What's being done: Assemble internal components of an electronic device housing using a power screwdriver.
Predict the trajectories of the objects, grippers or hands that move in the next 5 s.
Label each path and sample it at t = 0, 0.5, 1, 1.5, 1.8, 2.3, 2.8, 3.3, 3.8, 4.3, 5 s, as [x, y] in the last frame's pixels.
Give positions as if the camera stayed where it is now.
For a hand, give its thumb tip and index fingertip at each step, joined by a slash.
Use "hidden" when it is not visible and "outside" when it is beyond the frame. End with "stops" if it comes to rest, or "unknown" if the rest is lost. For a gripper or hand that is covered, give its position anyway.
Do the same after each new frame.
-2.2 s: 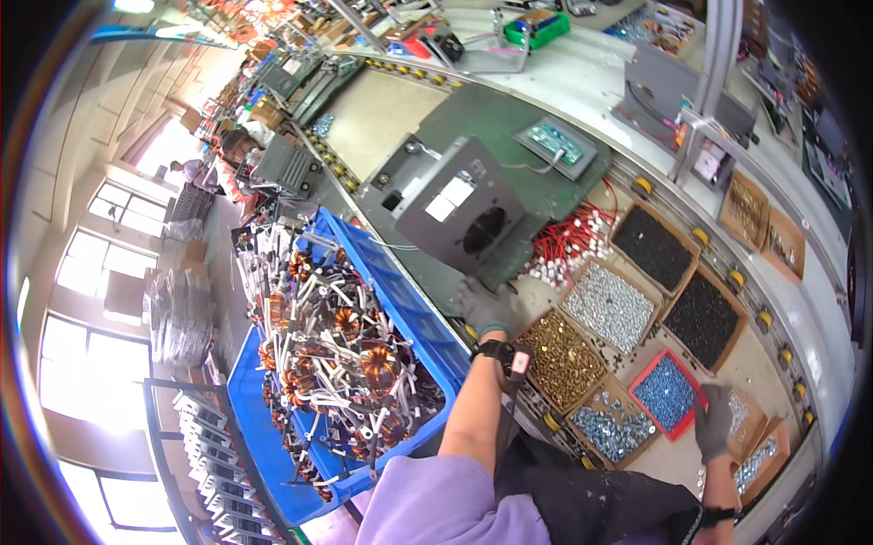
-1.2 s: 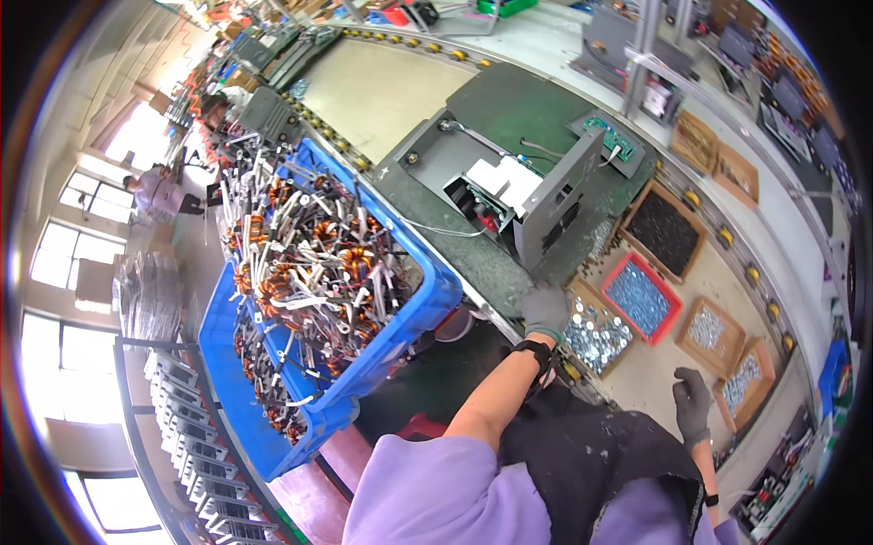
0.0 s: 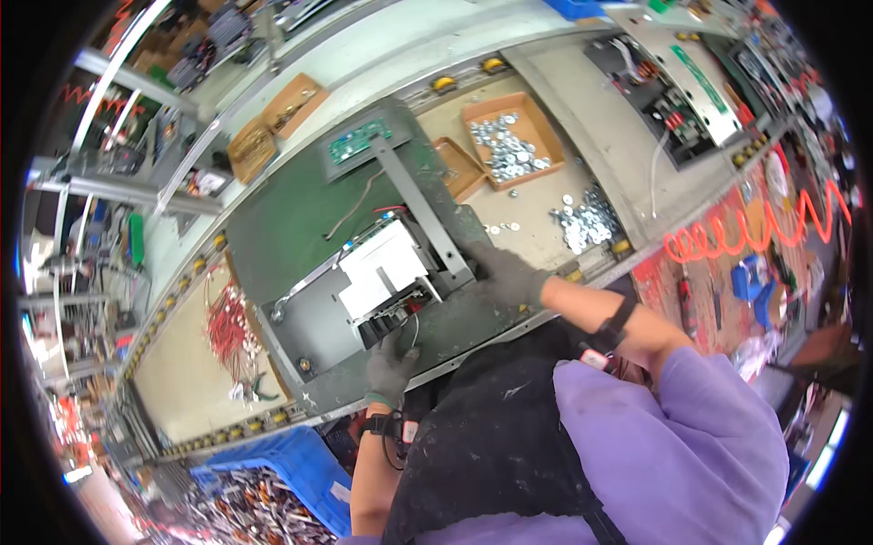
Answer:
dark grey metal device housing: [371, 279] [397, 246] [402, 238] [383, 279] stops
green work pallet: [362, 259] [349, 246] stops
red and black wire with white connector: hidden hidden hidden hidden hidden hidden [261, 348] [221, 306] [224, 334] [228, 331] [230, 327]
left hand: [413, 351]/[401, 333] [428, 448]/[417, 443] [402, 465]/[393, 460] [267, 358]/[267, 353] [264, 329]/[261, 323] [204, 316]/[201, 309] [265, 355]/[263, 349] [279, 346]/[276, 337] [243, 341]/[241, 331] [236, 341]/[232, 331] [232, 341]/[234, 333]
right hand: [472, 285]/[457, 238] [483, 149]/[486, 150] [521, 133]/[518, 138] [593, 141]/[593, 122] [637, 282]/[644, 257] [274, 334]/[259, 298] [265, 359]/[267, 344] [148, 159]/[149, 149] [212, 316]/[208, 303] [228, 313]/[220, 304] [232, 316]/[237, 306]

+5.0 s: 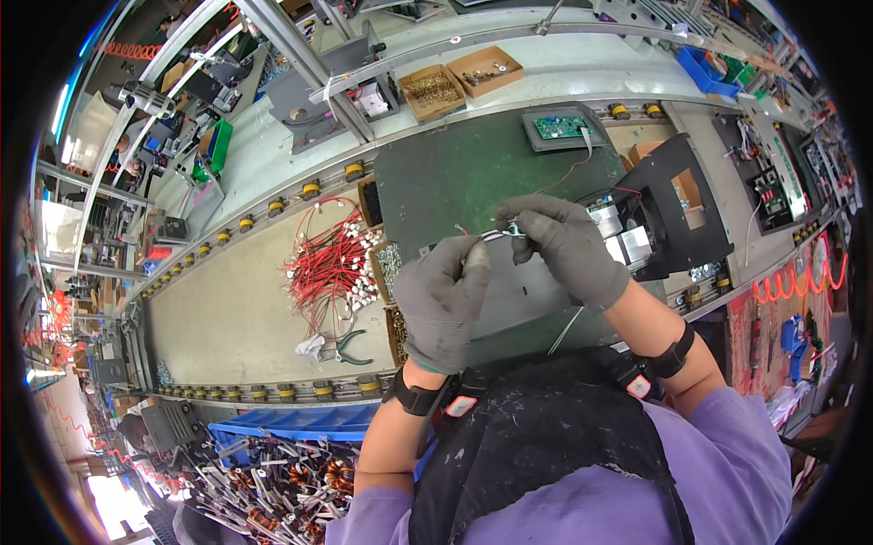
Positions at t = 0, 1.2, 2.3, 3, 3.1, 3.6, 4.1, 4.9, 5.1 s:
dark grey metal device housing: [614, 248] [614, 248] [663, 225] [674, 225] [677, 234] [693, 230] stops
green work pallet: [484, 211] [484, 211] [616, 180] [615, 198] [618, 198] [616, 206] stops
display panel with green circuit board: [562, 129] [562, 129] [656, 126] [655, 123] [657, 126] [665, 122] stops
red and black wire with white connector: [484, 236] [510, 291] hidden hidden hidden hidden hidden [638, 245] [638, 245]
copper toroidal coil with leads: hidden hidden [323, 537] outside outside [370, 272] [463, 224] [526, 232] [557, 233]
left hand: [479, 253]/[476, 247] [489, 299]/[474, 304] [327, 531]/[303, 543] outside outside [383, 256]/[298, 256] [439, 215]/[387, 214] [546, 230]/[526, 208] [596, 235]/[569, 196]
right hand: [524, 219]/[501, 216] [554, 291]/[543, 279] [616, 238]/[607, 234] [624, 241]/[618, 233] [624, 237]/[619, 227] [632, 241]/[624, 223] [643, 253]/[642, 222] [636, 261]/[632, 247] [615, 282]/[612, 272]

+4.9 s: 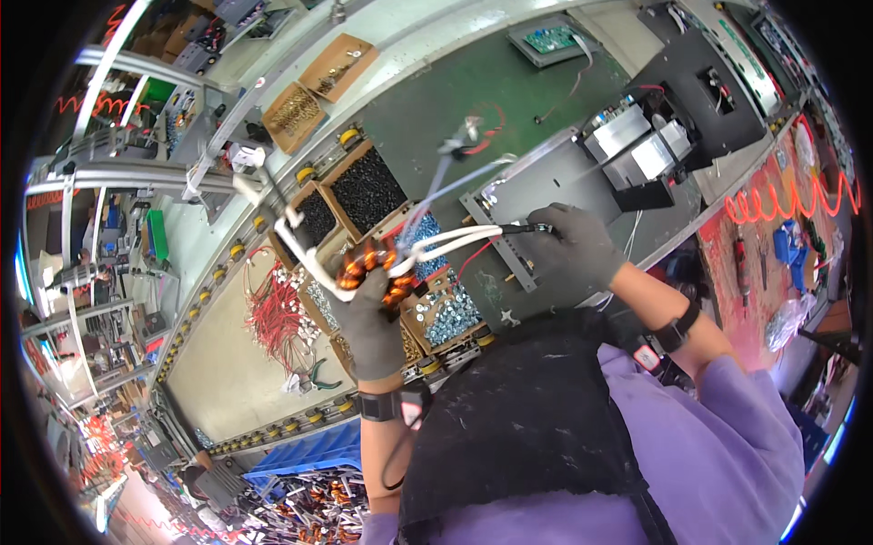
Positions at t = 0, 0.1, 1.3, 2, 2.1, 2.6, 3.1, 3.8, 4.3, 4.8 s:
copper toroidal coil with leads: [378, 272] [429, 244] [483, 261] [470, 276] [462, 285] [456, 298] [467, 300] [471, 304] [472, 302] [456, 307]
left hand: [382, 278]/[368, 250] [448, 255]/[405, 221] [516, 268]/[473, 232] [500, 278]/[460, 243] [494, 290]/[452, 253] [486, 309]/[443, 271] [496, 313]/[454, 271] [503, 315]/[462, 271] [505, 314]/[462, 268] [497, 316]/[455, 258]
right hand: [542, 239]/[533, 223] [534, 257]/[530, 244] [575, 290]/[564, 279] [574, 292]/[566, 290] [571, 293]/[568, 299] [560, 287]/[566, 288] [563, 289]/[567, 296] [565, 288]/[561, 286] [568, 291]/[562, 292] [559, 305]/[546, 287]

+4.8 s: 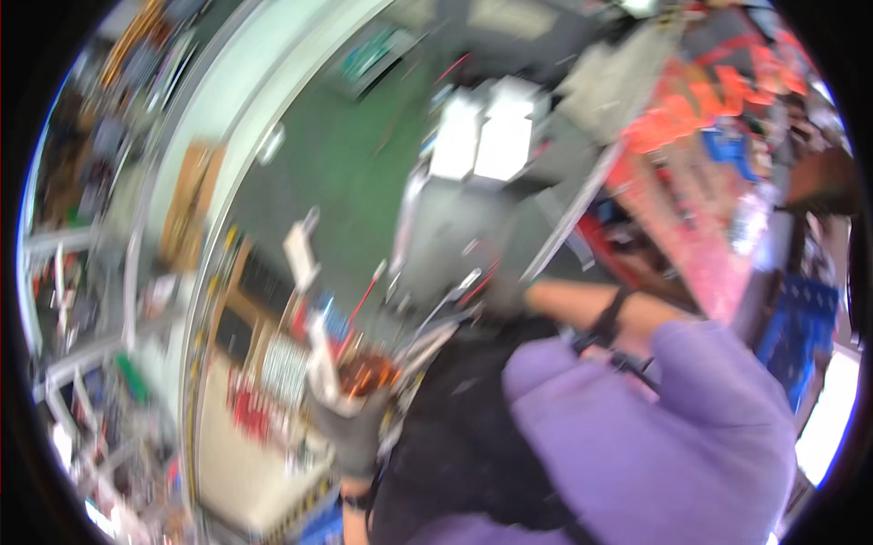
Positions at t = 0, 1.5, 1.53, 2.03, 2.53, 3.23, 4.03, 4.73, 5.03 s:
copper toroidal coil with leads: [366, 375] [349, 362] [348, 363] [368, 368] [379, 365] [495, 201] [497, 219] [469, 242] [489, 229]
left hand: [389, 382]/[330, 346] [383, 379]/[328, 352] [382, 377]/[326, 353] [387, 387]/[335, 360] [390, 385]/[341, 360] [453, 322]/[443, 283] [487, 220]/[500, 201] [463, 230]/[462, 223] [482, 216]/[481, 210]
right hand: [477, 320]/[460, 307] [463, 318]/[468, 309] [461, 318]/[466, 308] [470, 305]/[458, 297] [480, 300]/[474, 301] [478, 273]/[476, 263] [516, 253]/[522, 231] [529, 270]/[527, 252] [504, 295]/[505, 296]

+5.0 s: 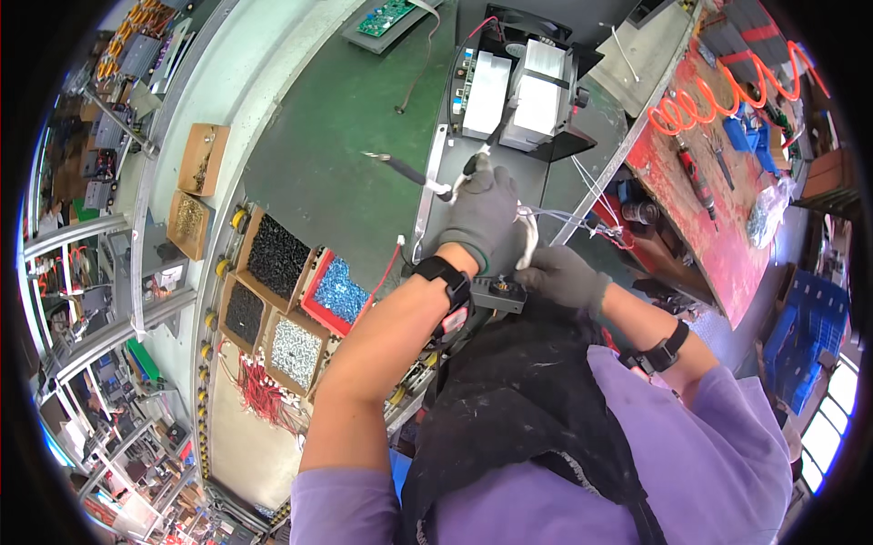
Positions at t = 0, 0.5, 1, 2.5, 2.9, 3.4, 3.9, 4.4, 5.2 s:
dark grey metal device housing: [502, 143] [502, 143] [490, 116] [468, 146] [482, 132] stops
red and black wire with white connector: [400, 241] [400, 241] [382, 244] [393, 225] [374, 229] stops
copper toroidal coil with leads: [505, 207] [504, 208] [477, 200] [432, 188] stops
red pneumatic screwdriver: [694, 177] [694, 177] [694, 177] [694, 177] [694, 177] [689, 172] [683, 168] [570, 260] [526, 344]
left hand: [497, 195]/[496, 188] [501, 196]/[496, 188] [461, 195]/[471, 186] [321, 340]/[308, 334] [306, 347]/[304, 344] [302, 381]/[300, 377] [297, 373]/[295, 347] [422, 259]/[446, 236] [418, 291]/[444, 266]
right hand: [519, 279]/[519, 279] [618, 90]/[610, 70] [563, 25]/[555, 21] [573, 61]/[575, 33] [618, 224]/[619, 211] [683, 179]/[674, 162] [686, 163]/[683, 151] [589, 307]/[575, 266] [540, 393]/[527, 356]

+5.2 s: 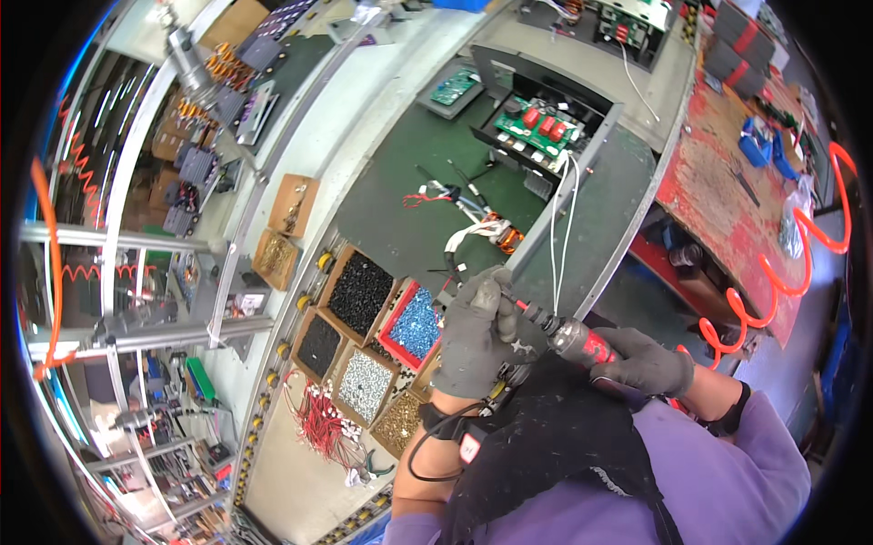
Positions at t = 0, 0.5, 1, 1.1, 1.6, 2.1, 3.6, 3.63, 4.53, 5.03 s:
dark grey metal device housing: [525, 184] [525, 184] [534, 193] [534, 198] [535, 201] [533, 195] [532, 202] [532, 202] [532, 202] [532, 194]
red and black wire with white connector: [445, 272] [445, 272] hidden hidden hidden [391, 279] hidden hidden [502, 252] hidden
copper toroidal coil with leads: [503, 236] [503, 236] [507, 235] [507, 236] [504, 220] [502, 212] [507, 225] [507, 225] [507, 225] [509, 216]
red pneumatic screwdriver: [576, 341] [630, 263] [595, 276] [593, 277] [593, 287] [590, 279] [531, 302] [533, 306] [621, 291] [639, 259]
left hand: [488, 281]/[507, 273] [457, 246]/[435, 214] [491, 252]/[504, 217] [488, 254]/[501, 221] [502, 237]/[507, 221] [504, 229]/[509, 212] [438, 276]/[453, 268] [442, 277]/[455, 268] [501, 271]/[514, 275] [492, 229]/[475, 211]
right hand: [589, 379]/[578, 354] [627, 321]/[626, 302] [603, 347]/[602, 314] [601, 348]/[601, 313] [604, 346]/[610, 307] [603, 334]/[610, 288] [568, 365]/[566, 316] [568, 367]/[567, 319] [598, 367]/[591, 328] [605, 327]/[608, 295]

